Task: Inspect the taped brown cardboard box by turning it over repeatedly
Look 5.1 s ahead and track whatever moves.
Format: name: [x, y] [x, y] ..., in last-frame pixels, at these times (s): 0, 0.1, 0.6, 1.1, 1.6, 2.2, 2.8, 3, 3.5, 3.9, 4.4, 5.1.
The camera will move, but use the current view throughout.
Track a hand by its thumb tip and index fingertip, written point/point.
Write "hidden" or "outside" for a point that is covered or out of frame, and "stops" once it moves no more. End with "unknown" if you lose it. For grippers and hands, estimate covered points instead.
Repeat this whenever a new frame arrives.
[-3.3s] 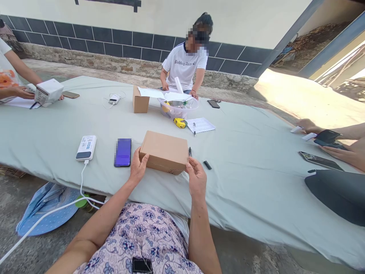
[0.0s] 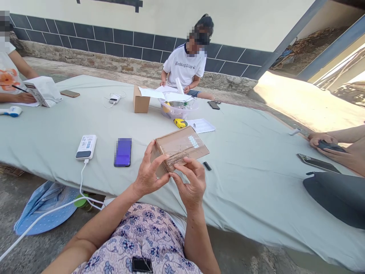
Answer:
taped brown cardboard box: [179, 151] [179, 151] [180, 153] [178, 155] [175, 159] [172, 165] [175, 164] [174, 164] [173, 161] [170, 154] [167, 152] [159, 144]
left hand: [168, 171]/[168, 157] [167, 172]/[168, 157] [159, 166]/[162, 152] [155, 161]/[157, 148] [150, 157]/[154, 149] [157, 163]/[152, 141] [175, 195]/[161, 146] [174, 190]/[160, 145] [172, 184]/[157, 144] [169, 164]/[155, 142] [162, 159]/[153, 141] [145, 150]/[134, 140]
right hand: [173, 170]/[175, 166] [178, 168]/[180, 164] [205, 163]/[205, 158] [204, 163]/[200, 160] [192, 173]/[194, 164] [190, 175]/[191, 160] [189, 172]/[198, 155] [191, 170]/[197, 155] [201, 163]/[196, 158] [183, 165]/[193, 151] [177, 160]/[184, 150] [180, 162]/[182, 155]

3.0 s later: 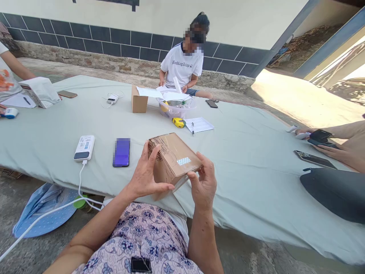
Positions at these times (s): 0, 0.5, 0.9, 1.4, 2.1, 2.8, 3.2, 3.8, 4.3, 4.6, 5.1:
taped brown cardboard box: [172, 163] [171, 161] [168, 153] [165, 151] [157, 144] [166, 150] [168, 150] [165, 150] [164, 153] stops
left hand: [173, 189]/[158, 145] [171, 183]/[155, 144] [167, 163]/[154, 142] [161, 159]/[151, 140] [143, 149]/[132, 140] [146, 155]/[141, 149] [146, 156]/[142, 147] [152, 160]/[141, 147] [157, 162]/[141, 149] [155, 160]/[142, 150] [147, 156]/[143, 149]
right hand: [189, 169]/[195, 154] [199, 162]/[194, 157] [182, 164]/[191, 150] [175, 159]/[182, 149] [178, 161]/[181, 154] [184, 163]/[188, 154] [186, 163]/[190, 153] [178, 165]/[185, 154] [169, 161]/[183, 155] [174, 162]/[184, 155] [184, 163]/[186, 157]

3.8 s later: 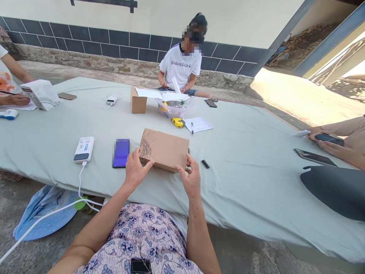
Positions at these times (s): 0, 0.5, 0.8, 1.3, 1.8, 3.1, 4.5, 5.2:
taped brown cardboard box: [164, 150] [164, 153] [164, 153] [163, 153] [163, 152] [158, 149] [169, 151] [168, 158]
left hand: [152, 160]/[141, 148] [156, 162]/[141, 150] [155, 160]/[141, 150] [146, 157]/[142, 150] [145, 156]/[142, 150] [144, 152]/[137, 146] [143, 152]/[148, 157] [151, 158]/[143, 146]
right hand: [177, 165]/[184, 154] [168, 162]/[182, 155] [173, 162]/[184, 155] [184, 163]/[185, 157] [180, 163]/[183, 158] [179, 164]/[178, 156] [187, 169]/[187, 162] [186, 163]/[194, 157]

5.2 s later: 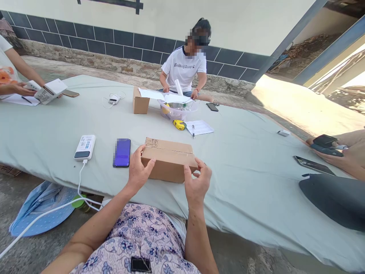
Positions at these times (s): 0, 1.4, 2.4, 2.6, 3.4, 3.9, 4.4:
taped brown cardboard box: [169, 159] [166, 159] [156, 148] [159, 148] [172, 152] [169, 150] [169, 146]
left hand: [152, 159]/[145, 147] [143, 152]/[141, 145] [127, 144]/[131, 142] [129, 146]/[133, 143] [145, 162]/[151, 158] [146, 165]/[150, 153] [147, 163]/[149, 153]
right hand: [187, 165]/[195, 159] [194, 167]/[193, 161] [183, 165]/[182, 161] [186, 165]/[186, 160] [183, 163]/[196, 153] [182, 165]/[186, 154] [175, 168]/[175, 161]

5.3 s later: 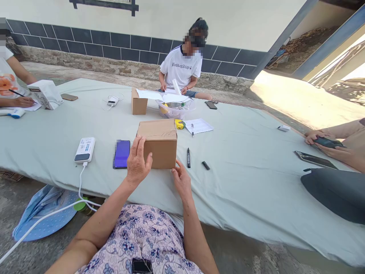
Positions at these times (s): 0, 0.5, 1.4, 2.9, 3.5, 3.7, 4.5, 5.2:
taped brown cardboard box: [158, 144] [165, 147] [165, 150] [170, 150] stops
left hand: [149, 153]/[145, 137] [146, 156]/[139, 144] [146, 164]/[142, 155] [165, 136]/[160, 126] [176, 143]/[171, 135] [176, 144]/[170, 136] stops
right hand: [173, 169]/[175, 161] [188, 166]/[190, 159] [178, 169]/[180, 164] [186, 139]/[185, 137] [191, 139]/[187, 137] [193, 140]/[188, 139] [194, 149]/[189, 146] [196, 148]/[188, 146]

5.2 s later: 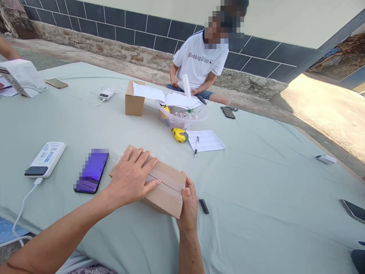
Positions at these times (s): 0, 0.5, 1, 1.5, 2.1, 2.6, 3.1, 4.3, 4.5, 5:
taped brown cardboard box: [153, 181] [150, 178] [149, 177] [148, 180] [148, 175] [149, 171] [143, 169] [152, 170] stops
left hand: [158, 179]/[158, 161] [159, 172]/[156, 156] [152, 167]/[150, 161] [131, 171]/[128, 157] [131, 183]/[121, 160] [126, 179]/[124, 167] [123, 178]/[121, 167] [122, 176]/[129, 168] [125, 175]/[129, 166] [131, 192]/[131, 175]
right hand: [187, 187]/[180, 174] [180, 188]/[185, 167] [184, 193]/[183, 170] [182, 194]/[179, 174] [177, 200]/[181, 175] [171, 194]/[176, 176] [170, 197]/[174, 181] [172, 212]/[182, 204] [166, 211]/[166, 207] [151, 188]/[161, 185]

